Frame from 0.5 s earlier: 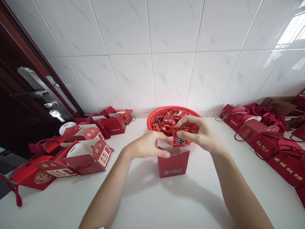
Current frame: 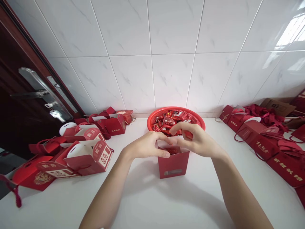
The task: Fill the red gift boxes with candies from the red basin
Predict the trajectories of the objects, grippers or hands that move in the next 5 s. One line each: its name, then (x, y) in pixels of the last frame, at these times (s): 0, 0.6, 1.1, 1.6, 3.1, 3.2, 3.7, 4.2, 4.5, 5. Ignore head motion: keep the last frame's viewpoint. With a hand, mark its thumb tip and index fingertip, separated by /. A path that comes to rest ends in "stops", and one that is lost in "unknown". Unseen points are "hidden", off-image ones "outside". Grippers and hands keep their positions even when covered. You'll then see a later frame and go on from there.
red gift box with oval window: (173, 163) (163, 151) (167, 154) (167, 154) (172, 144) (174, 145) (176, 147) (174, 149) (176, 150) (178, 146)
small handful of red wrapped candies: (183, 135) (179, 126) (170, 133) hidden (174, 161) (175, 162) (178, 163) (174, 163) (178, 163) (179, 160)
left hand: (170, 156)/(175, 147) (161, 144)/(166, 137) (162, 145)/(168, 136) (163, 146)/(169, 137) (164, 126)/(159, 113) (165, 127)/(159, 112) (165, 127)/(163, 114) (164, 127)/(164, 125) (164, 131)/(166, 128) (166, 124)/(167, 126)
right hand: (174, 140)/(173, 137) (178, 128)/(179, 125) (168, 132)/(167, 131) (170, 129)/(171, 136) (183, 118)/(184, 125) (184, 118)/(187, 126) (185, 117)/(189, 126) (184, 117)/(182, 128) (181, 122)/(179, 125) (186, 120)/(184, 124)

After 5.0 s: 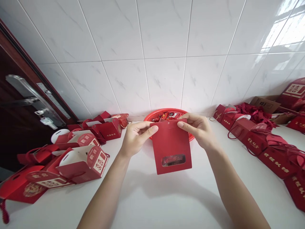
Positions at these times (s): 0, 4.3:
red gift box with oval window: (172, 147) (277, 125)
red gift box with cord handles and white label: (83, 164) (153, 162)
left hand: (159, 126)/(161, 128) (148, 164)/(148, 170)
right hand: (178, 121)/(177, 125) (177, 161)/(172, 154)

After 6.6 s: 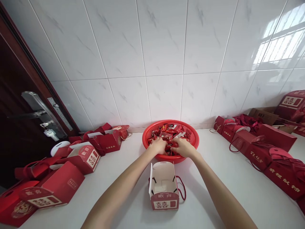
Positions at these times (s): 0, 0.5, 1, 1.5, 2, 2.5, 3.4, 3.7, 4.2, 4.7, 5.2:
handful of red and yellow wrapped candies: hidden (174, 141) (174, 139) (175, 134) (172, 138) (178, 135) (178, 135) (178, 135) (178, 136) (178, 136) (182, 133)
left hand: (166, 157)/(166, 150) (167, 146)/(169, 148) (169, 135)/(171, 134) (167, 130)/(169, 137) (171, 133)/(171, 137) (165, 154)/(173, 149) (172, 157)/(176, 152) (176, 158)/(176, 153) (175, 155)/(177, 152) (173, 154)/(176, 153) (171, 145)/(174, 144)
right hand: (172, 148)/(170, 145) (179, 144)/(171, 134) (173, 137)/(175, 136) (177, 135)/(179, 133) (173, 135)/(175, 130) (179, 132)/(183, 131) (179, 132)/(183, 131) (179, 132)/(183, 132) (179, 132)/(183, 132) (180, 132)/(183, 131) (185, 130)/(188, 130)

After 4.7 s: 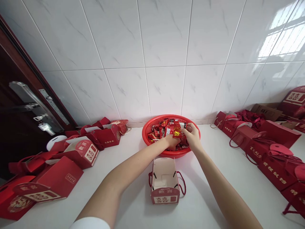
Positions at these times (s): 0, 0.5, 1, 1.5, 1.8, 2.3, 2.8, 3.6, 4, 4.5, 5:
handful of red and yellow wrapped candies: (179, 132) (183, 128) (182, 129) (180, 132) (179, 133) (180, 132) (181, 132) (178, 133) (172, 135) (171, 139) (171, 142)
left hand: (172, 149)/(176, 148) (171, 141)/(174, 139) (167, 128)/(166, 124) (166, 129)/(166, 119) (169, 131)/(168, 120) (172, 133)/(170, 127) (171, 125)/(168, 132) (171, 126)/(170, 131) (160, 126)/(161, 135) (159, 126)/(162, 129) (166, 130)/(168, 137)

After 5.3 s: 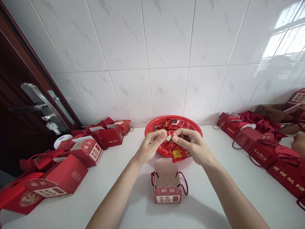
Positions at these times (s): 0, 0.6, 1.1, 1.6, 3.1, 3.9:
left hand: (168, 132)/(161, 145) (172, 143)/(173, 140) (173, 140)/(174, 137) (172, 137)/(177, 137) (172, 136)/(174, 133) (168, 133)/(170, 129)
right hand: (172, 135)/(175, 142) (174, 136)/(177, 142) (176, 134)/(178, 141) (178, 134)/(178, 137) (178, 133)/(180, 138) (178, 133)/(177, 134)

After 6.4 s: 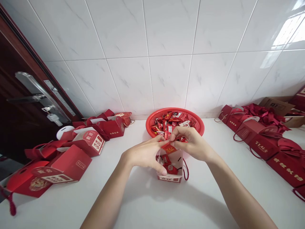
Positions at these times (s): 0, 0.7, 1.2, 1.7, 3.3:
red gift box with cord handles and white label: (170, 165) (169, 166) (170, 167) (169, 166) (166, 170)
handful of red and yellow wrapped candies: (170, 156) (170, 159) (170, 166) (170, 166) hidden
left hand: (167, 174)/(170, 150) (164, 177)/(170, 149) (165, 178)/(169, 149) (166, 174)/(170, 146) (163, 166)/(160, 158)
right hand: (174, 142)/(173, 142) (178, 148)/(175, 148) (177, 155)/(171, 162) (181, 155)/(175, 151) (180, 161)/(181, 164)

